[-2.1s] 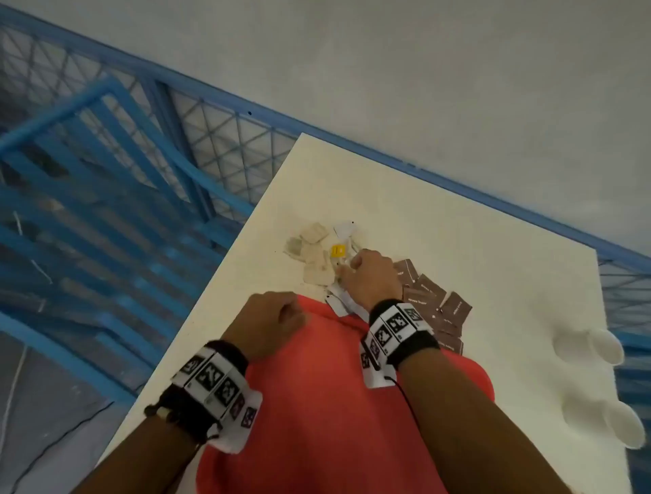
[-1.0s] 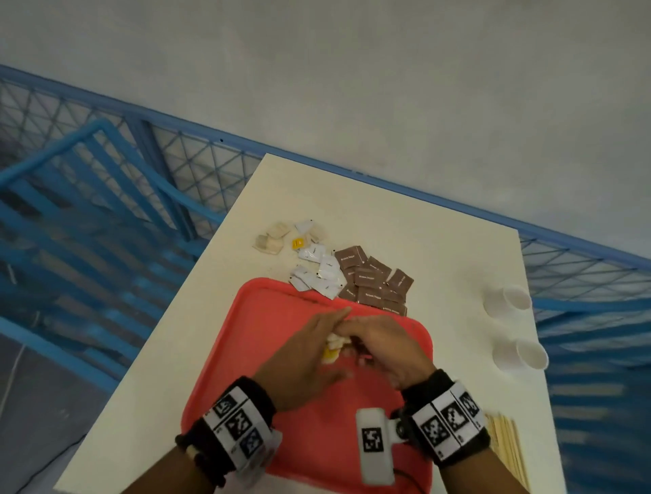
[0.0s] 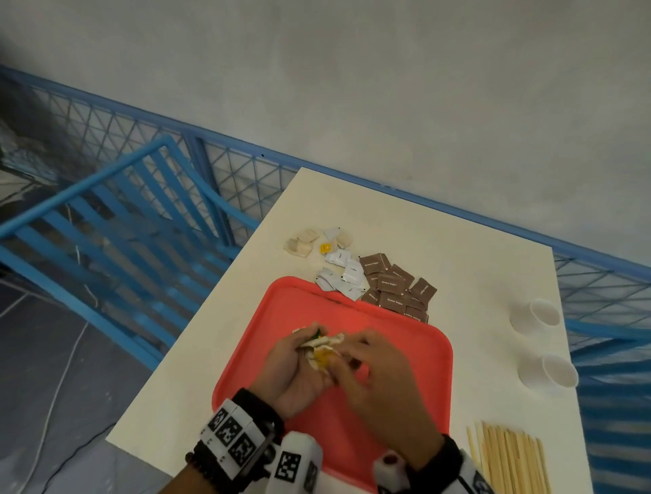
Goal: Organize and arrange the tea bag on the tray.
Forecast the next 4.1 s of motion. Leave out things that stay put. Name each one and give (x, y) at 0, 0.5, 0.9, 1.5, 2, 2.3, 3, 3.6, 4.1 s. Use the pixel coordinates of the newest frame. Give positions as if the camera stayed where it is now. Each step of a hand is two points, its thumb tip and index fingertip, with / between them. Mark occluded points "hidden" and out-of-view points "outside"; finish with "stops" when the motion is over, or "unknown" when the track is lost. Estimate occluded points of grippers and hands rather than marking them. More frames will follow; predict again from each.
yellow-tagged tea bag: (321, 355) (329, 301) (299, 298) (283, 299) (279, 288) stops
beige tea bag with green tag: (308, 315) (284, 297) (255, 293) (216, 328) (212, 320) (240, 320) (347, 302) (369, 295) (332, 295)
left hand: (321, 324)/(331, 336) (325, 300)/(328, 287) (294, 293)/(297, 297) (240, 323)/(241, 336) (237, 318)/(235, 330) (267, 335)/(257, 342) (302, 313)/(301, 324) (295, 289)/(311, 290) (334, 289)/(330, 295)
right hand: (331, 354)/(323, 356) (326, 310)/(318, 303) (296, 311)/(293, 306) (287, 304)/(286, 307) (284, 288)/(287, 290) (245, 316)/(243, 310) (350, 281)/(350, 283) (379, 278)/(374, 278) (371, 280)/(372, 284)

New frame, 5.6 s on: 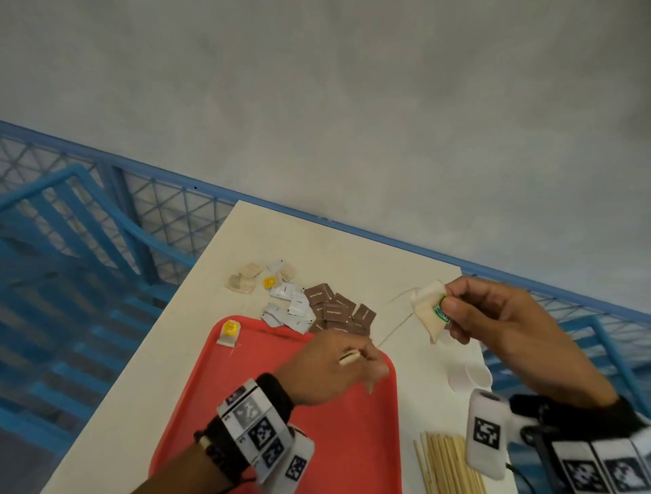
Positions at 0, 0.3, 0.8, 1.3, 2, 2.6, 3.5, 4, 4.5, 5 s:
beige tea bag with green tag: (431, 310) (378, 349) (325, 326) (323, 325) (280, 337) (245, 334) stops
green-tagged tea bag: hidden (326, 379) (304, 360) (282, 349) hidden hidden (167, 367) (243, 404) (276, 387) (251, 379)
left hand: (386, 367)/(382, 369) (352, 320)/(360, 342) (330, 310)/(324, 328) (316, 305)/(316, 323) (187, 297)/(195, 298) (149, 357)/(156, 361) (184, 316)/(200, 318) (252, 367)/(269, 400) (280, 390)/(276, 396) (243, 363)/(248, 409)
right hand: (446, 304)/(434, 315) (388, 341)/(386, 351) (329, 346)/(327, 349) (319, 321)/(316, 299) (280, 329)/(280, 335) (247, 332)/(251, 333) (221, 400)/(216, 426) (313, 333)/(289, 327) (344, 321)/(330, 314) (257, 368)/(256, 373)

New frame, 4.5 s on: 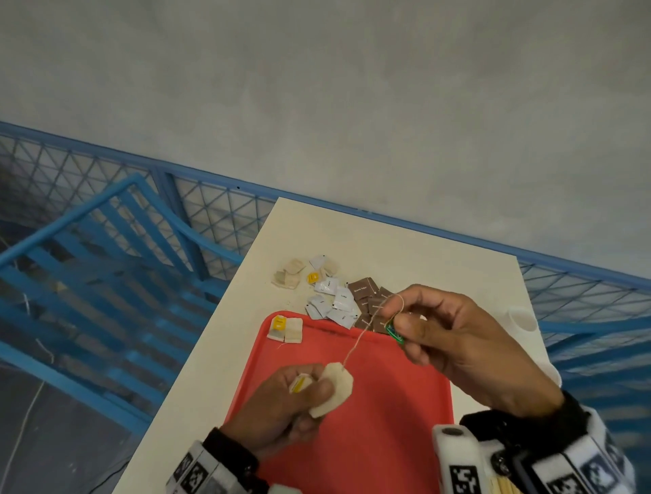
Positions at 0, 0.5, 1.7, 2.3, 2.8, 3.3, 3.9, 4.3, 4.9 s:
green-tagged tea bag: (333, 388) (305, 378) (311, 336) stops
yellow-tagged tea bag: hidden hidden hidden hidden (294, 370) (332, 355) (330, 356) (306, 355) (273, 348)
left hand: (335, 390)/(330, 395) (296, 360)/(303, 406) (243, 361)/(253, 377) (233, 343)/(259, 355) (288, 348)/(312, 347) (331, 361)/(332, 367) (331, 381)/(325, 358) (297, 362)/(297, 365) (208, 360)/(233, 377)
right hand: (402, 322)/(385, 315) (308, 365)/(308, 369) (305, 329)/(319, 335) (305, 326)/(311, 333) (285, 373)/(304, 374) (341, 368)/(342, 369) (336, 354)/(334, 351) (305, 370)/(304, 363) (272, 351)/(274, 357)

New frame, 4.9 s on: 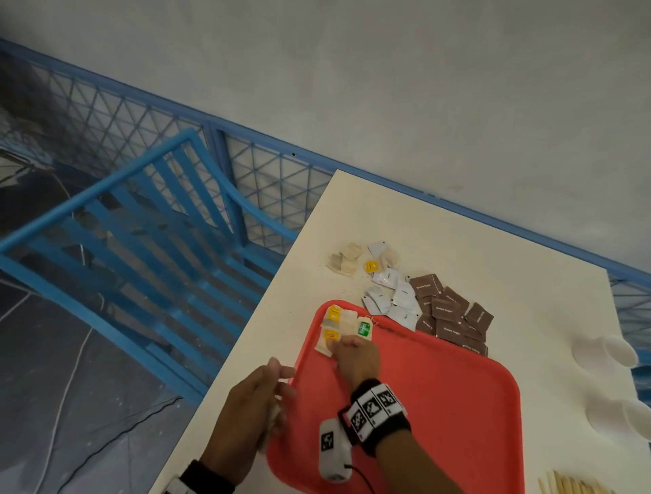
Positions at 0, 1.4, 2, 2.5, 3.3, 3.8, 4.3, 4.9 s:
yellow-tagged tea bag: hidden (378, 395) (440, 367) (367, 390) (343, 343) stops
tea bag with round yellow tag: hidden (388, 450) (357, 433) (333, 420) (278, 394) (359, 404) (412, 418) (366, 383)
left hand: (275, 358)/(297, 377) (388, 395)/(377, 400) (372, 364)/(385, 364) (360, 403)/(364, 403) (282, 406)/(292, 373) (347, 394)/(349, 350) (387, 421)/(388, 404) (333, 394)/(337, 394)
right hand: (327, 344)/(330, 351) (392, 391)/(396, 390) (469, 372)/(461, 375) (367, 407)/(363, 404) (343, 340)/(353, 354) (353, 385)/(355, 382) (392, 398)/(394, 400) (359, 379)/(357, 376)

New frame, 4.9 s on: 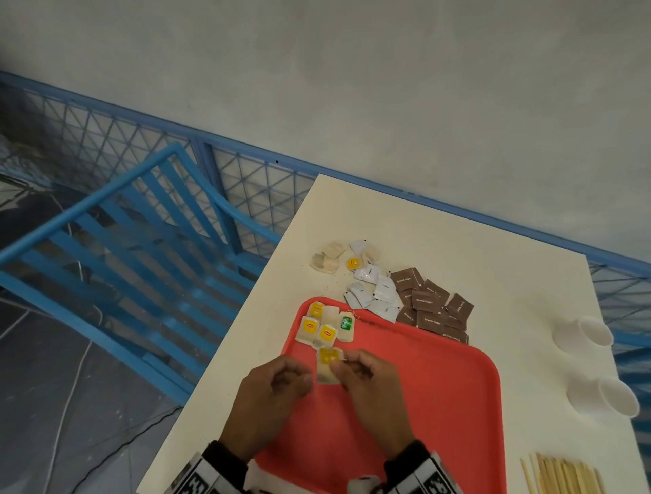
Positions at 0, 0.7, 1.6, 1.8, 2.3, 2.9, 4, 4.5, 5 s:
green-tagged tea bag: (346, 326) (346, 326) (344, 323) (345, 323) (321, 363) (318, 356) stops
tea bag with round yellow tag: (330, 364) (300, 349) stops
yellow-tagged tea bag: (353, 264) (353, 264) (353, 264) (353, 264) (353, 264) (353, 264) (362, 262) (317, 287) hidden
left hand: (308, 381)/(311, 380) (271, 385)/(273, 386) (280, 383)/(280, 384) (284, 377)/(283, 380) (322, 371)/(315, 373) (302, 369)/(305, 350) (298, 303)/(279, 314) (312, 258)/(325, 279) (284, 290)/(286, 302)
right hand: (333, 365)/(330, 363) (300, 347)/(306, 359) (356, 317)/(349, 327) (357, 318)/(350, 328) (323, 361)/(328, 351) (323, 357)/(325, 362) (375, 255)/(373, 260) (325, 277)/(322, 283) (318, 276)/(319, 258)

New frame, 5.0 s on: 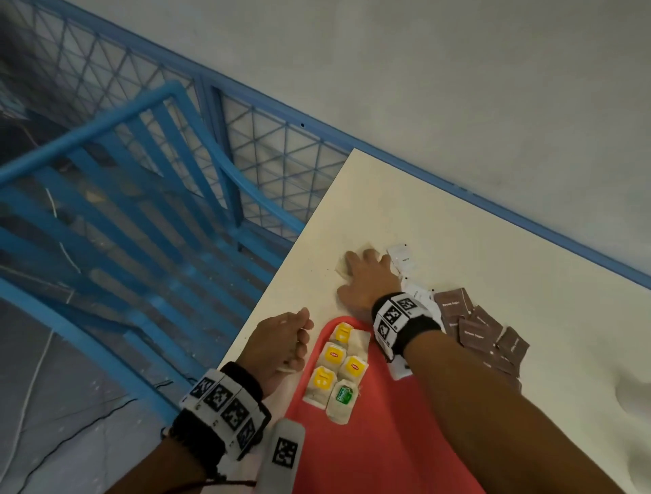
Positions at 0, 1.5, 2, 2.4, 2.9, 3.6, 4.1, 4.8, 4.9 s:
plain beige tea bag: hidden outside outside outside (321, 438) (314, 422) (314, 422) hidden hidden
bunch of beige tea bags: (351, 263) outside outside (374, 474) (251, 471) (266, 477) outside outside outside
left hand: (308, 310)/(310, 328) outside outside (429, 473)/(425, 486) (264, 421)/(283, 434) (276, 412)/(309, 422) (343, 443)/(375, 452) outside (396, 491)/outside
right hand: (348, 288)/(350, 263) (486, 471)/(475, 468) outside outside (316, 442)/(318, 461) outside/(317, 493) outside outside outside

